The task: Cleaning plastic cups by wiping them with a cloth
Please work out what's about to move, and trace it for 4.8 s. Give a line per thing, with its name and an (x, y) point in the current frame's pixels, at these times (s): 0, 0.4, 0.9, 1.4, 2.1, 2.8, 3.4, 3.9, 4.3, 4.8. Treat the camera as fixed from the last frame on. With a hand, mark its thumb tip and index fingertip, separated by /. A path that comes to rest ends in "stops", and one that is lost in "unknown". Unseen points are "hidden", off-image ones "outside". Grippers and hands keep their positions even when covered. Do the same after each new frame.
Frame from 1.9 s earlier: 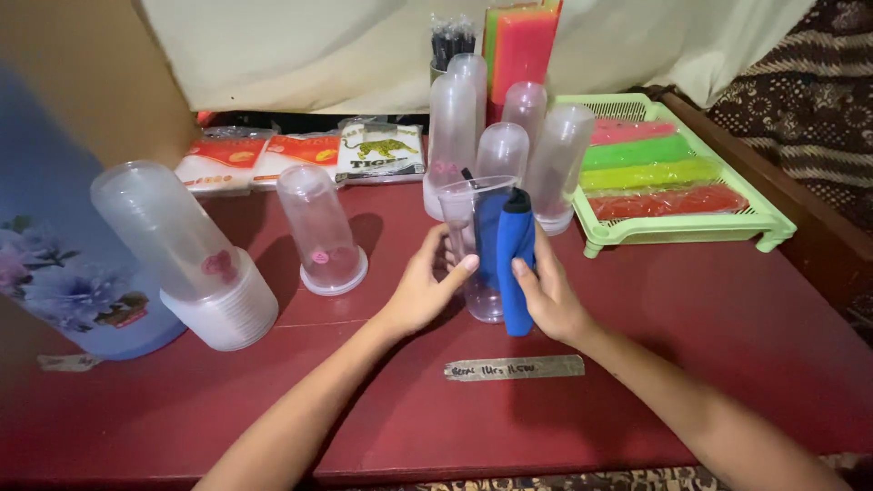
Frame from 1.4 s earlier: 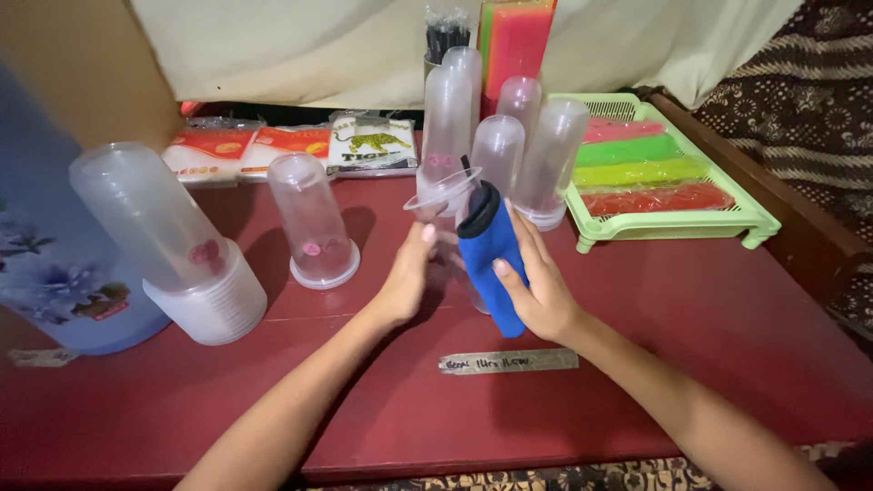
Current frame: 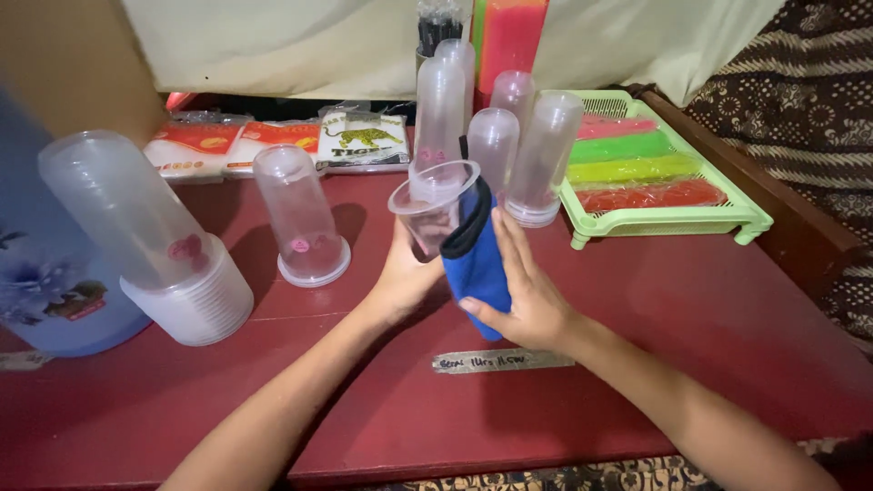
clear plastic cup: (445, 229) (471, 228) (430, 208) (446, 225) (460, 252) (395, 210) (426, 233) (444, 231) (482, 263) (485, 254)
blue cloth with black trim: (477, 263) (501, 244) (463, 239) (475, 270) (497, 260) (476, 282) (446, 315) (572, 227) (531, 247) (531, 234)
left hand: (468, 239)/(436, 204) (458, 236)/(441, 197) (456, 252)/(427, 225) (442, 229)/(444, 205) (446, 234)/(461, 223) (357, 190)/(399, 201) (403, 207)/(444, 223) (425, 207)/(430, 208) (483, 292)/(483, 226) (482, 288)/(480, 213)
right hand: (465, 306)/(493, 216) (503, 246)/(519, 190) (467, 291)/(446, 253) (475, 272)/(495, 203) (494, 247)/(518, 194) (480, 279)/(470, 230) (448, 349)/(416, 305) (550, 242)/(566, 181) (534, 226)/(511, 200) (534, 218)/(530, 197)

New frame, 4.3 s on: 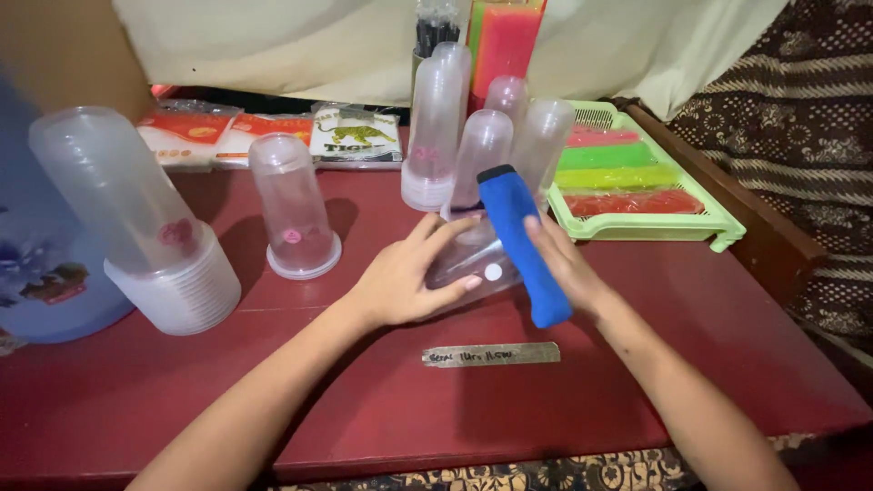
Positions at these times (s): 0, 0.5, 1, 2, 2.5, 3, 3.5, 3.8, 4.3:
clear plastic cup: (476, 259) (480, 250) (470, 258) (437, 287) (468, 259) (456, 277) (469, 226) (470, 231) (460, 244)
blue cloth with black trim: (524, 245) (524, 233) (507, 247) (493, 265) (513, 238) (518, 250) (545, 217) (540, 216) (521, 244)
left hand: (478, 287)/(479, 222) (477, 284)/(477, 210) (471, 293)/(474, 220) (465, 252)/(481, 247) (480, 307)/(472, 218) (458, 306)/(469, 262) (442, 224)/(431, 193) (430, 225)/(425, 211) (395, 197)/(433, 242)
right hand: (528, 225)/(505, 200) (528, 217)/(525, 197) (520, 264)/(505, 186) (482, 343)/(480, 239) (492, 243)/(506, 179) (512, 293)/(504, 195) (546, 197)/(549, 177) (543, 200)/(548, 171) (497, 313)/(532, 192)

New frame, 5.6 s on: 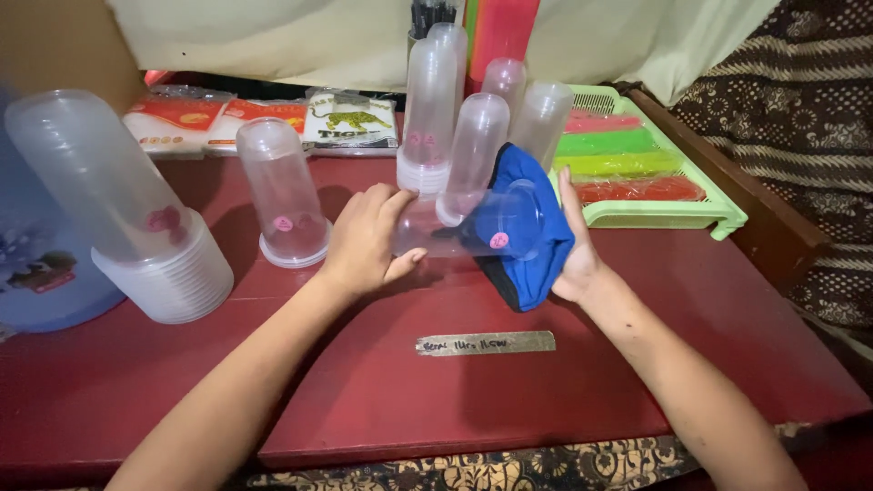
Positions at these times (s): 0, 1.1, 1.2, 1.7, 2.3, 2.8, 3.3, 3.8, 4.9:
clear plastic cup: (468, 224) (465, 225) (465, 223) (470, 222) (474, 222) (474, 229) (467, 237) (448, 245) (465, 235)
blue cloth with black trim: (525, 229) (532, 223) (531, 222) (535, 221) (536, 221) (536, 217) (533, 222) (508, 247) (523, 240)
left hand: (425, 254)/(416, 192) (401, 216)/(400, 194) (400, 213)/(399, 192) (409, 216)/(401, 189) (413, 213)/(408, 200) (406, 208)/(411, 210) (393, 195)/(411, 230) (403, 203)/(426, 248) (419, 279)/(421, 205)
right hand: (561, 168)/(495, 166) (569, 174)/(509, 164) (568, 169)/(507, 162) (558, 181)/(519, 181) (559, 180)/(522, 171) (567, 178)/(523, 177) (545, 240)/(548, 157) (490, 332)/(497, 230) (547, 172)/(484, 188)

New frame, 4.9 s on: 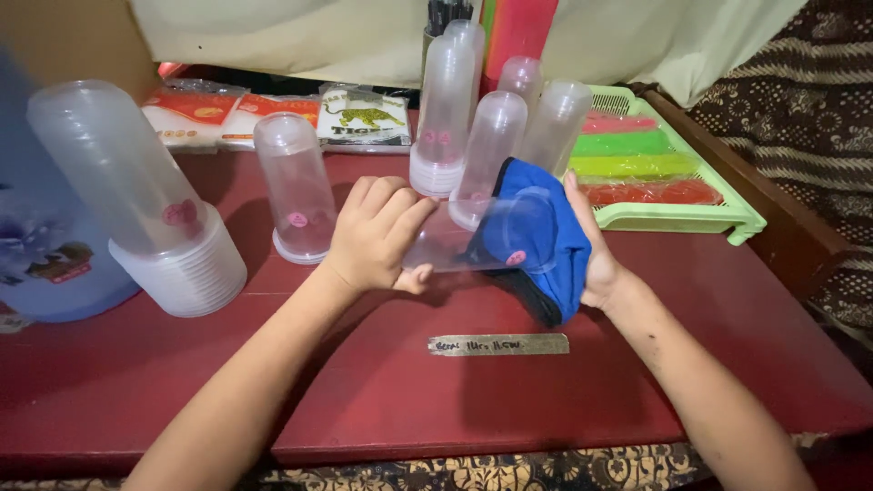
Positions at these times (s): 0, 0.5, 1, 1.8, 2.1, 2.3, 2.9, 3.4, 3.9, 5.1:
left hand: (433, 277)/(436, 203) (443, 266)/(441, 203) (440, 265)/(440, 202) (442, 263)/(443, 202) (438, 254)/(438, 198) (418, 221)/(426, 188) (404, 178)/(425, 218) (407, 176)/(441, 230) (405, 176)/(445, 226) (433, 255)/(429, 190)
right hand: (566, 171)/(500, 187) (567, 172)/(509, 178) (568, 171)/(507, 188) (564, 171)/(503, 186) (569, 173)/(506, 185) (568, 181)/(513, 181) (514, 285)/(563, 170) (511, 287)/(554, 173) (511, 284)/(553, 175) (542, 180)/(493, 185)

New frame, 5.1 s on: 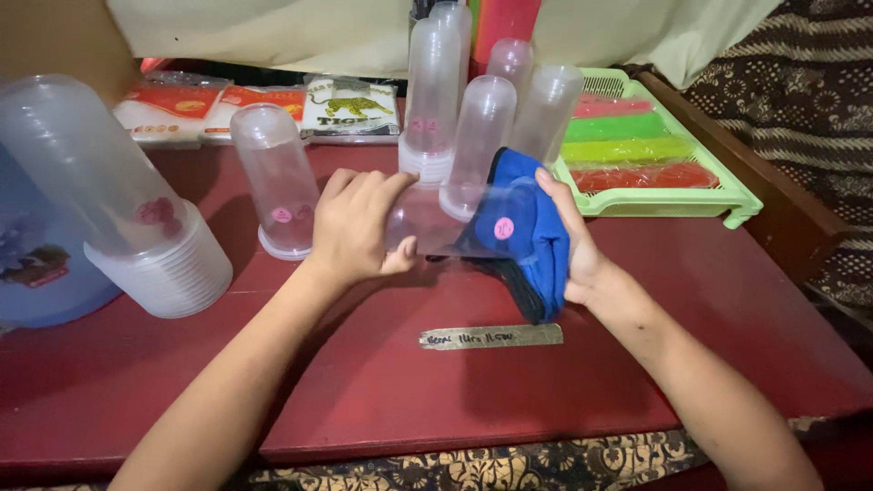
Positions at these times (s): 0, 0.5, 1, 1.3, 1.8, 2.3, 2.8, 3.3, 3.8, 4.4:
clear plastic cup: (464, 222) (453, 213) (443, 227) (437, 233) (443, 223) (421, 150) (429, 151) (509, 173) (465, 207) (450, 236)
blue cloth with black trim: (528, 235) (521, 227) (495, 233) (503, 237) (503, 221) (523, 192) (474, 284) stops
left hand: (419, 246)/(414, 178) (396, 203)/(397, 177) (399, 173)/(412, 214) (404, 193)/(423, 227) (401, 185)/(411, 238) (345, 152)/(392, 181) (343, 153)/(395, 175) (470, 247)/(461, 199) (468, 268)/(469, 221) (487, 287)/(478, 230)
right hand: (527, 165)/(479, 172) (524, 162)/(478, 170) (477, 292)/(514, 175) (488, 313)/(506, 204) (528, 245)/(516, 150) (528, 197)/(528, 169) (459, 277)/(449, 219) (563, 158)/(517, 175) (468, 262)/(496, 166) (454, 290)/(474, 188)

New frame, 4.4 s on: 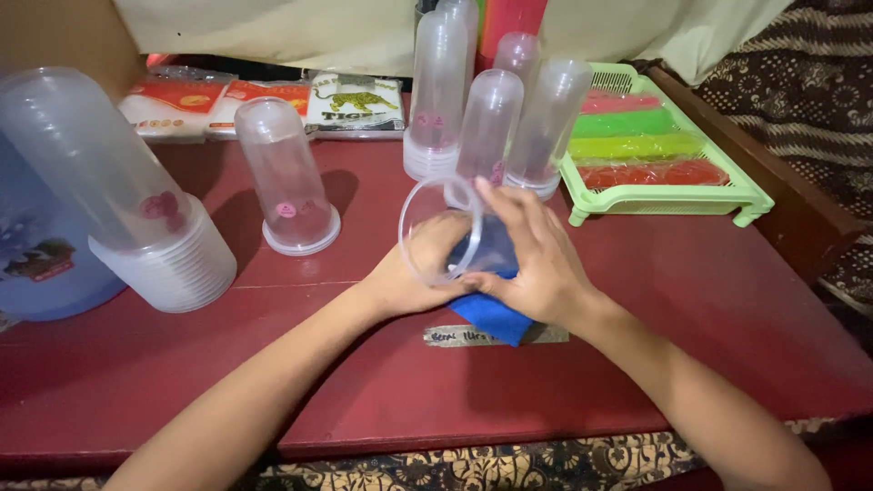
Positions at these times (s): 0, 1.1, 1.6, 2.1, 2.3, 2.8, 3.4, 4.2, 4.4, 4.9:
clear plastic cup: (457, 232) (522, 196) (474, 161) (495, 175) (492, 172) (294, 48) (280, 84) (279, 142) (290, 162) (292, 167)
left hand: (494, 283)/(485, 225) (505, 291)/(487, 189) (454, 193)/(471, 187) (445, 214)/(452, 139) (444, 208)/(449, 146) (325, 101)/(231, 45) (317, 152)/(238, 114) (268, 118)/(243, 129) (242, 117)/(246, 133) (263, 117)/(217, 116)
right hand: (461, 286)/(482, 183) (572, 172)/(542, 172) (498, 222)/(512, 175) (509, 203)/(547, 136) (523, 188)/(562, 128) (512, 211)/(567, 130) (519, 203)/(565, 128) (514, 204)/(543, 144) (511, 206)/(539, 146) (532, 188)/(550, 142)

